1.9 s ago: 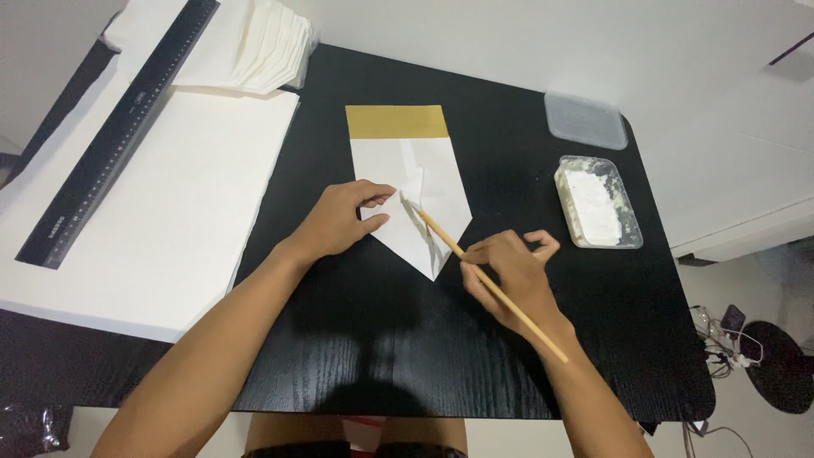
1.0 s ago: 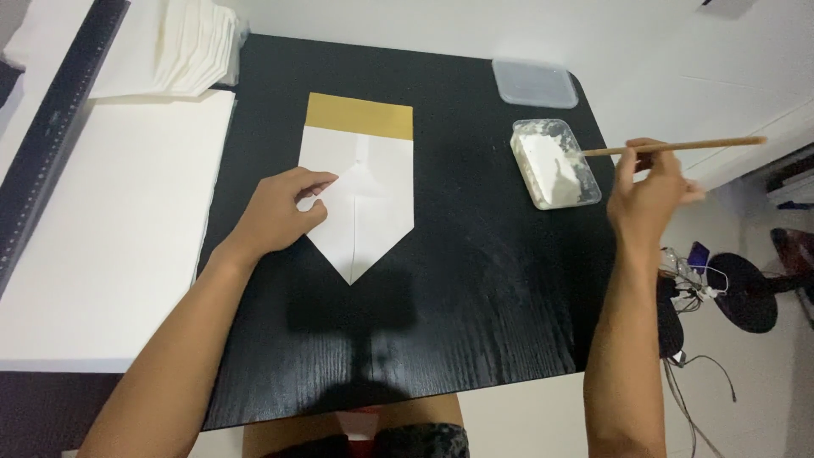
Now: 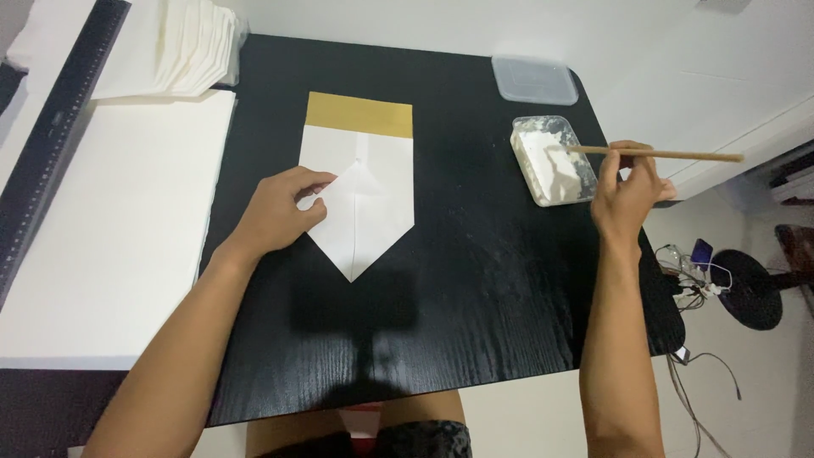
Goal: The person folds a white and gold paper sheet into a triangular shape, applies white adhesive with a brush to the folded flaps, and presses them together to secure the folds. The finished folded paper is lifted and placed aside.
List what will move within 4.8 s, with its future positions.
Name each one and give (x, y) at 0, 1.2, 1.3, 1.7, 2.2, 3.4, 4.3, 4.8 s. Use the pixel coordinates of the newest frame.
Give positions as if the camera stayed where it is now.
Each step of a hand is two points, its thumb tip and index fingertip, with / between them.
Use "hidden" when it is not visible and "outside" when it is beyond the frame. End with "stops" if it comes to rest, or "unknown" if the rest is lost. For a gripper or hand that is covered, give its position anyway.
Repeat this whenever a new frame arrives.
wooden glue brush: (646, 153) (483, 147) (484, 148) (474, 151) (473, 153) (474, 164) (486, 170) (612, 199)
right hand: (619, 151)/(614, 146) (482, 147)/(472, 144) (482, 144)/(474, 146) (474, 145)/(466, 150) (471, 148)/(462, 152) (464, 165)/(461, 161) (468, 169)/(466, 165) (588, 182)/(590, 176)

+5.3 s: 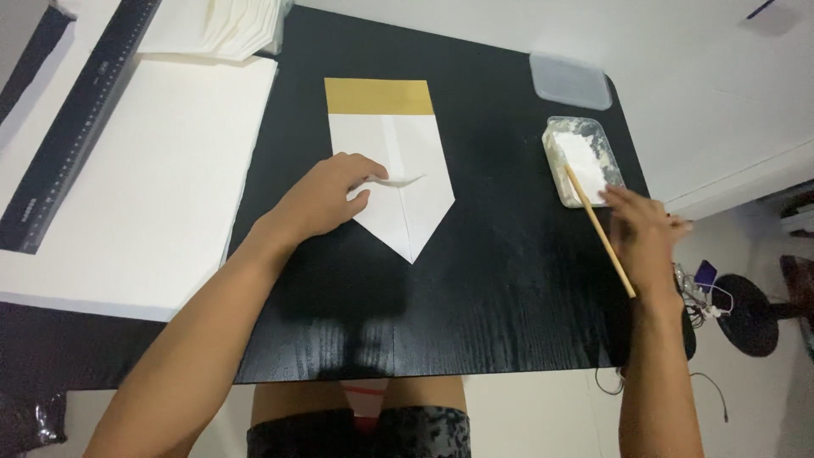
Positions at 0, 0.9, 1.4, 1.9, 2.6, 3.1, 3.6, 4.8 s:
left hand: (365, 189)/(386, 178) (366, 185)/(375, 193) (376, 193)/(380, 205) (382, 199)/(378, 210) (383, 196)/(381, 207) (372, 232)/(368, 223) (386, 238)/(385, 207) (390, 234)/(392, 217)
right hand: (615, 217)/(598, 196) (432, 206)/(414, 195) (432, 215)/(407, 211) (433, 210)/(406, 209) (432, 236)/(419, 227) (413, 237)/(415, 231) (409, 228)/(411, 225) (414, 228)/(410, 225)

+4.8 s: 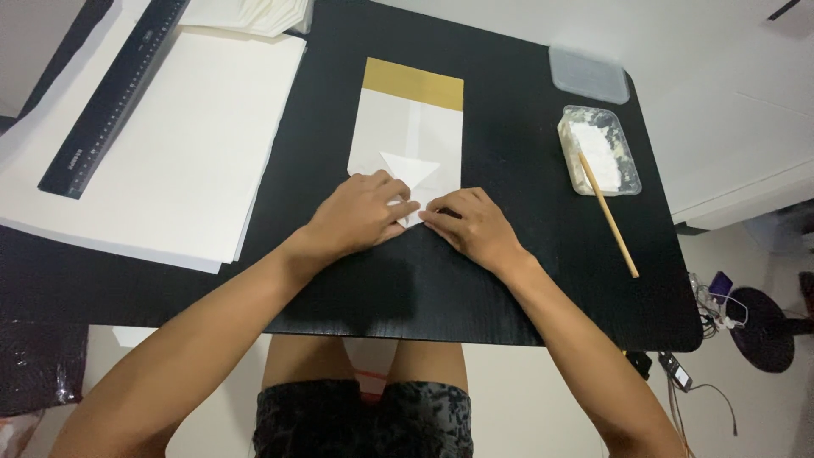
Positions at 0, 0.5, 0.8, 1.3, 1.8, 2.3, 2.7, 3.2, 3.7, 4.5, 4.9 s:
wooden glue brush: (604, 207) (604, 207) (604, 207) (604, 207) (604, 207) (604, 207) (604, 207) (723, 132) (729, 109) (603, 202) (579, 209)
gold cardboard template: (413, 84) (413, 84) (408, 83) (403, 82) (398, 80) (400, 80) (409, 77) (411, 72) (408, 70) stops
left hand: (406, 225)/(408, 209) (410, 221)/(407, 214) (391, 210)/(383, 205) (395, 201)/(385, 201) (389, 194)/(377, 195) (392, 196)/(397, 186) (392, 207)/(394, 199) (397, 205)/(397, 202) (398, 208)/(402, 205) stops
right hand: (429, 220)/(426, 218) (431, 219)/(430, 213) (441, 213)/(440, 210) (440, 202)/(445, 198) (414, 221)/(406, 207) (432, 219)/(427, 186) (604, 230)/(627, 186) (686, 127)/(675, 138) (694, 113)/(674, 134) (581, 211)/(569, 210) (556, 218)/(548, 214)

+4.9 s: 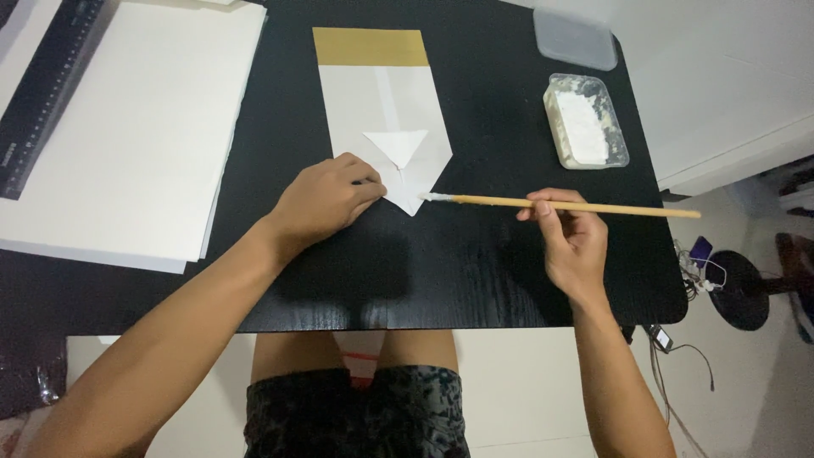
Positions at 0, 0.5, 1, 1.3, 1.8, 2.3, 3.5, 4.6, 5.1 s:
wooden glue brush: (561, 205) (564, 213) (555, 197) (525, 210) (524, 228) (523, 220) (582, 222) (523, 212) (562, 216)
right hand: (539, 202)/(530, 198) (538, 203)/(528, 197) (527, 188)/(514, 184) (505, 197)/(490, 197) (499, 215)/(485, 211) (492, 215)/(488, 204) (537, 205)/(529, 205) (481, 199)/(478, 200) (526, 202)/(522, 201)

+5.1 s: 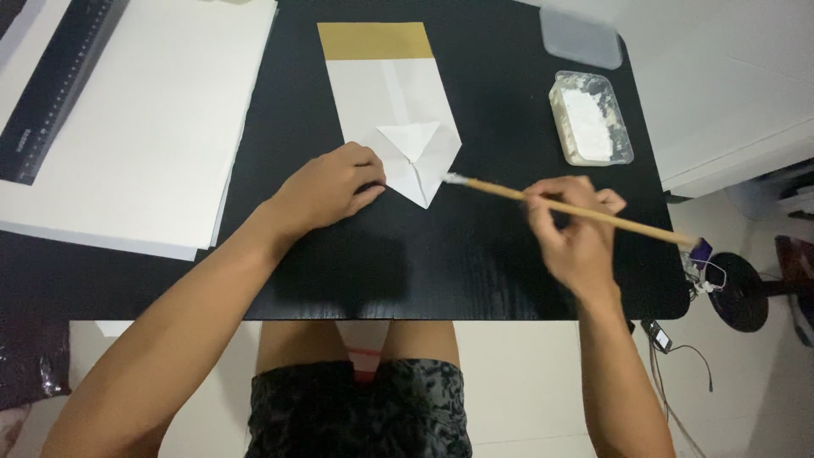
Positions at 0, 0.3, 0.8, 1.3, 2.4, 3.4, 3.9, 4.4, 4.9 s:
wooden glue brush: (570, 210) (615, 220) (618, 159) (600, 176) stops
left hand: (381, 192)/(380, 184) (392, 207)/(386, 179) (397, 206)/(399, 172) (384, 175)/(385, 150) (389, 180)/(383, 145) (379, 179)/(383, 143) (378, 182)/(384, 146) (425, 244)/(416, 191) (426, 247)/(417, 187)
right hand: (533, 198)/(528, 197) (582, 197)/(576, 197) (607, 162)/(605, 146) (659, 202)/(641, 152) (406, 224)/(398, 179) (408, 160)/(411, 156) (396, 149)/(401, 125) (396, 148)/(403, 135) (397, 147)/(401, 135)

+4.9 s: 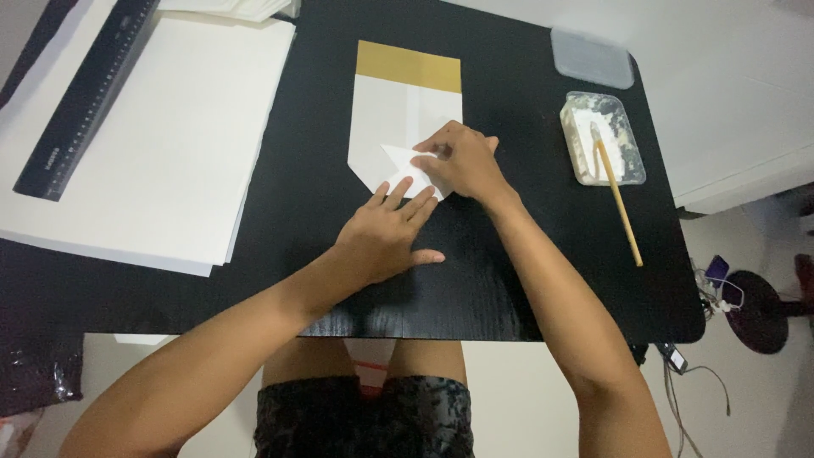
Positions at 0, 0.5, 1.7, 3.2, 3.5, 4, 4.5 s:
folded white paper bag: (406, 139) (408, 137) (406, 164) (403, 202) (380, 173) (370, 179) (607, 160)
gold cardboard template: (408, 66) (412, 63) (400, 85) (321, 108) (280, 91) (263, 71) (323, 105)
left hand: (443, 259)/(434, 199) (449, 231)/(421, 174) (409, 258)/(401, 220) (297, 52)/(243, 111) (234, 32)/(196, 115) (213, 5)/(165, 96) (193, 9)/(176, 73)
right hand: (415, 160)/(419, 148) (425, 151)/(421, 144) (437, 233)/(433, 229) (488, 211)/(493, 178) (457, 234)/(448, 216) (439, 251)/(453, 270) (639, 238)/(638, 215)

